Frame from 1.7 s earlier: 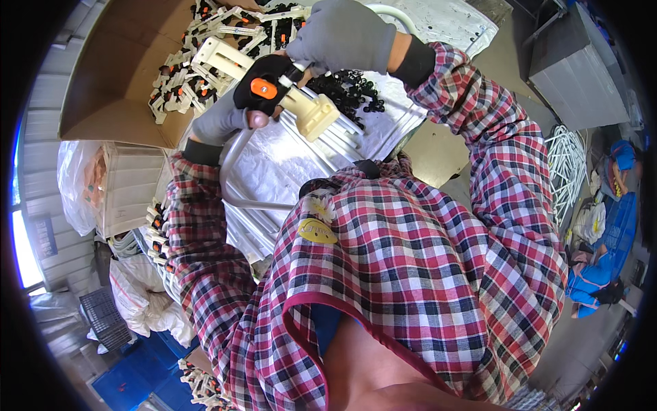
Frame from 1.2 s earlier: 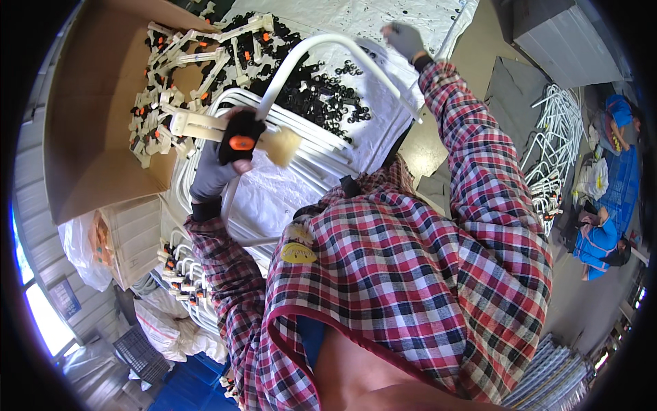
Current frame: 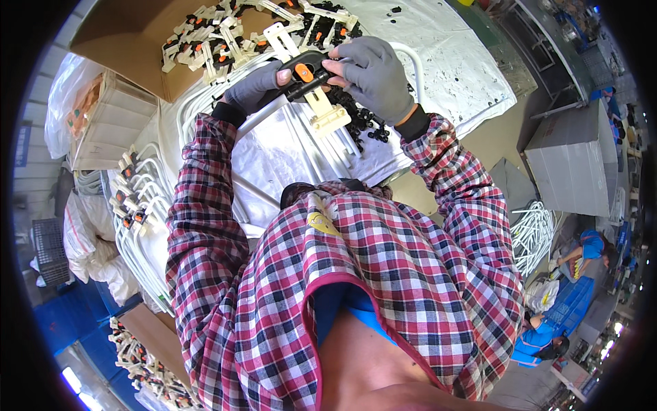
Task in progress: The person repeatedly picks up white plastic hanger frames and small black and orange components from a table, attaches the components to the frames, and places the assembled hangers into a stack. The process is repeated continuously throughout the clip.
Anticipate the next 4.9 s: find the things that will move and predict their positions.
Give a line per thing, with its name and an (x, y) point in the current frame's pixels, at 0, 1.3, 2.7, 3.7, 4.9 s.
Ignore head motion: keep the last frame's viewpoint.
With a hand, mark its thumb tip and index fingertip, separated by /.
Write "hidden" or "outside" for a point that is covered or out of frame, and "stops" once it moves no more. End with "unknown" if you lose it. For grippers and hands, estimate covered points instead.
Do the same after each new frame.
white U-shaped tube frame: (306, 86) (199, 106) (133, 238) (133, 246) (133, 246)
cream and black bracket with orange button: (304, 75) (195, 96) (129, 238) (131, 245) (131, 245)
white U-shaped tube frame: hidden hidden (228, 65) (207, 64) (141, 144)
left hand: (288, 72)/(318, 71) (197, 184)/(179, 179) (184, 239)/(173, 242) (206, 199)/(206, 202) (142, 160)/(146, 169)
right hand: (335, 83)/(329, 66) (397, 114)/(397, 126) (335, 128)/(336, 111) (324, 106)/(328, 111) (369, 74)/(369, 71)

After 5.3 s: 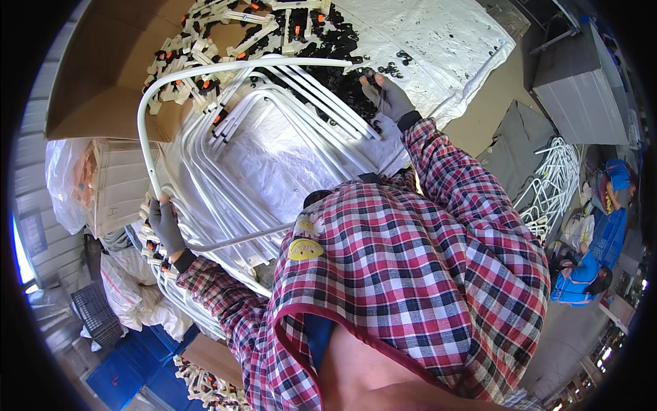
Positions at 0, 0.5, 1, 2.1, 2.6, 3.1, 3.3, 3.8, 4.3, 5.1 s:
white U-shaped tube frame: (157, 193) (159, 189) (177, 188) (238, 119) (197, 178) (184, 168) (175, 185) (175, 187) (216, 128) (179, 170)
cream and black bracket with orange button: hidden hidden hidden (293, 4) (323, 28) (397, 79) (383, 72) (371, 77) (315, 19) (174, 172)
small black plastic ring clip: (369, 74) (365, 69) (381, 100) (243, 124) (205, 184) (182, 174) (177, 192) (189, 165) (209, 127) hidden
left hand: (161, 194)/(167, 200) (162, 189)/(169, 192) (187, 182)/(185, 184) (238, 124)/(241, 118) (193, 182)/(204, 179) (187, 167)/(188, 163) (177, 181)/(181, 180) (176, 188)/(177, 182) (225, 136)/(217, 113) (184, 172)/(181, 172)
right hand: (378, 75)/(370, 74) (363, 74)/(355, 68) (381, 107)/(371, 110) (251, 59)/(252, 45) (337, 28)/(336, 41) (397, 94)/(410, 89) (384, 89)/(386, 86) (362, 95)/(364, 87) (318, 43)/(307, 33) (383, 101)/(385, 93)

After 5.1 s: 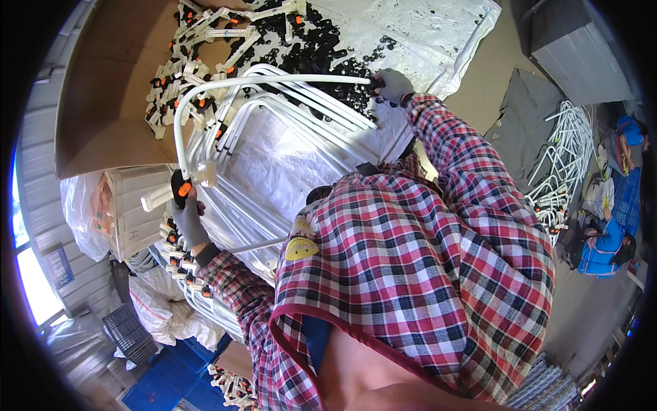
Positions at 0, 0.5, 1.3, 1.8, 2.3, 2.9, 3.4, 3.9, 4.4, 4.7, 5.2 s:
white U-shaped tube frame: (187, 185) (187, 202) (195, 162) (209, 143) (257, 107) (273, 96) (253, 101) (258, 96) (262, 90) (261, 86) (239, 37)
cream and black bracket with orange button: (182, 188) (182, 206) (185, 166) (196, 148) (242, 106) (261, 99) (241, 96) (246, 90) (250, 86) (251, 83) (237, 27)
small black plastic ring clip: (376, 82) (361, 74) (333, 59) (293, 26) (265, 90) (262, 88) (259, 87) (264, 82) (268, 81) (268, 72) hidden
left hand: (192, 187)/(189, 187) (190, 205)/(186, 201) (196, 169)/(192, 154) (208, 152)/(205, 127) (256, 127)/(258, 94) (275, 129)/(267, 80) (231, 118)/(253, 75) (246, 112)/(258, 74) (259, 108)/(262, 77) (254, 119)/(241, 89) (257, 193)/(220, 210)
right hand: (377, 89)/(379, 80) (356, 79)/(356, 75) (324, 75)/(332, 71) (287, 49)/(290, 45) (279, 82)/(285, 62) (398, 104)/(393, 97) (357, 88)/(357, 84) (276, 75)/(260, 70) (267, 78)/(275, 58) (289, 57)/(284, 33) (383, 59)/(388, 70)

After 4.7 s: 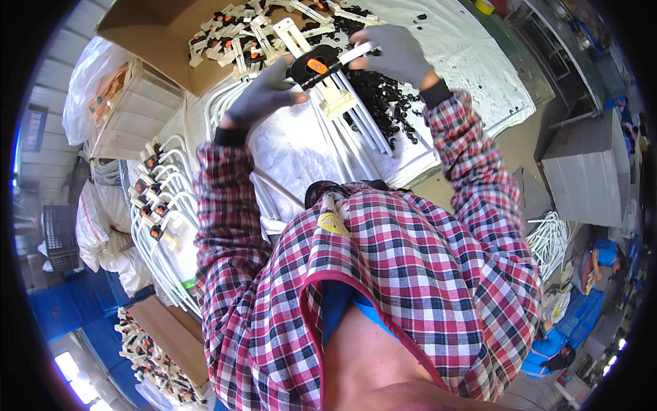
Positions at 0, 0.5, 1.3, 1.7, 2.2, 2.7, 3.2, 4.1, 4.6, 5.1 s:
white U-shaped tube frame: (321, 74) (326, 21) (165, 233) (159, 234) (162, 238) (171, 236) (163, 208) hidden hidden hidden
cream and black bracket with orange button: (316, 66) (329, 11) (160, 232) (157, 234) (161, 236) (168, 234) (161, 206) hidden hidden hidden
white U-shaped tube frame: hidden hidden hidden hidden (278, 64) (284, 54) (329, 65) (280, 63) (209, 143) (206, 146)
left hand: (301, 97)/(302, 66) (266, 165)/(222, 162) (230, 242)/(216, 240) (239, 243)/(219, 239) (228, 233)/(206, 235) (170, 239)/(171, 253) (157, 205)/(157, 221) (289, 68)/(283, 54) (212, 144)/(215, 151) (208, 150)/(212, 150)
right hand: (359, 64)/(366, 42) (421, 109)/(419, 120) (340, 188)/(340, 185) (346, 171)/(345, 165) (396, 138)/(401, 128) (420, 123)/(432, 126) (451, 127)/(460, 139) (466, 110)/(453, 132) (414, 119)/(421, 119) (409, 114)/(411, 114)

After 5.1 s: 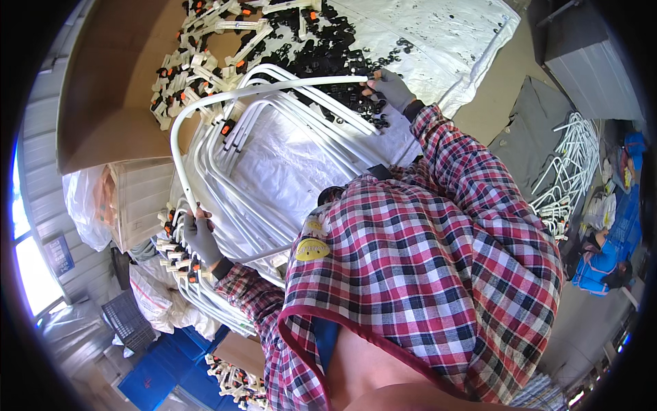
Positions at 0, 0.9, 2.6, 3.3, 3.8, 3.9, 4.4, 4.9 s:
white U-shaped tube frame: (195, 209) (205, 152) (186, 212) (200, 158) (228, 124) (214, 135) (191, 166) (187, 178)
cream and black bracket with orange button: hidden hidden (357, 78) (236, 44) (222, 128) (207, 141) (184, 171) (180, 183)
small black plastic ring clip: (373, 78) (289, 52) hidden (195, 162) hidden hidden hidden hidden
small black plastic ring clip: hidden hidden hidden hidden hidden hidden (375, 106) (391, 91)
left hand: (198, 211)/(201, 208) (224, 161)/(207, 151) (188, 212)/(191, 210) (204, 163)/(190, 145) (232, 139)/(231, 140) (218, 150)/(215, 141) (197, 170)/(187, 154) (193, 182)/(182, 167)
right hand: (369, 82)/(372, 80) (281, 66)/(301, 55) (357, 48)/(348, 58) (232, 61)/(235, 41) (232, 116)/(191, 98) (277, 90)/(266, 75) (377, 119)/(381, 111) (394, 95)/(395, 82)

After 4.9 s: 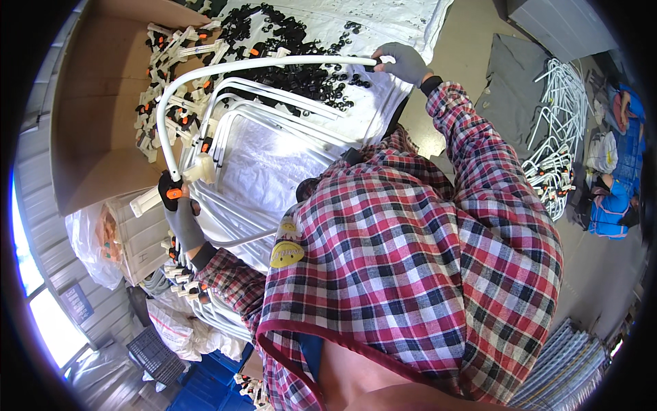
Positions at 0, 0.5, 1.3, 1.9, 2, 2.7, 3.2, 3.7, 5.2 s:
white U-shaped tube frame: (178, 185) (179, 214) (226, 120) (247, 91) (243, 99) (239, 99) (244, 98) (261, 87) (151, 203)
cream and black bracket with orange button: (171, 191) (173, 220) (214, 124) (237, 91) (231, 94) (228, 94) (237, 88) (251, 80) (157, 201)
small black plastic ring clip: (374, 64) (374, 69) (236, 100) (253, 79) (249, 84) (244, 84) (250, 84) (268, 72) hidden
left hand: (184, 187)/(171, 175) (181, 215)/(174, 208) (229, 141)/(230, 101) (254, 111)/(242, 66) (229, 118)/(245, 70) (216, 114)/(234, 73) (229, 100)/(244, 72) (249, 97)/(260, 67) (204, 257)/(182, 287)
right hand: (378, 67)/(376, 54) (376, 77)/(366, 78) (243, 79)/(251, 68) (342, 85)/(337, 82) (348, 95)/(343, 95) (288, 71)/(276, 61) (257, 77)/(242, 70) (278, 67)/(263, 60) (294, 122)/(291, 125)

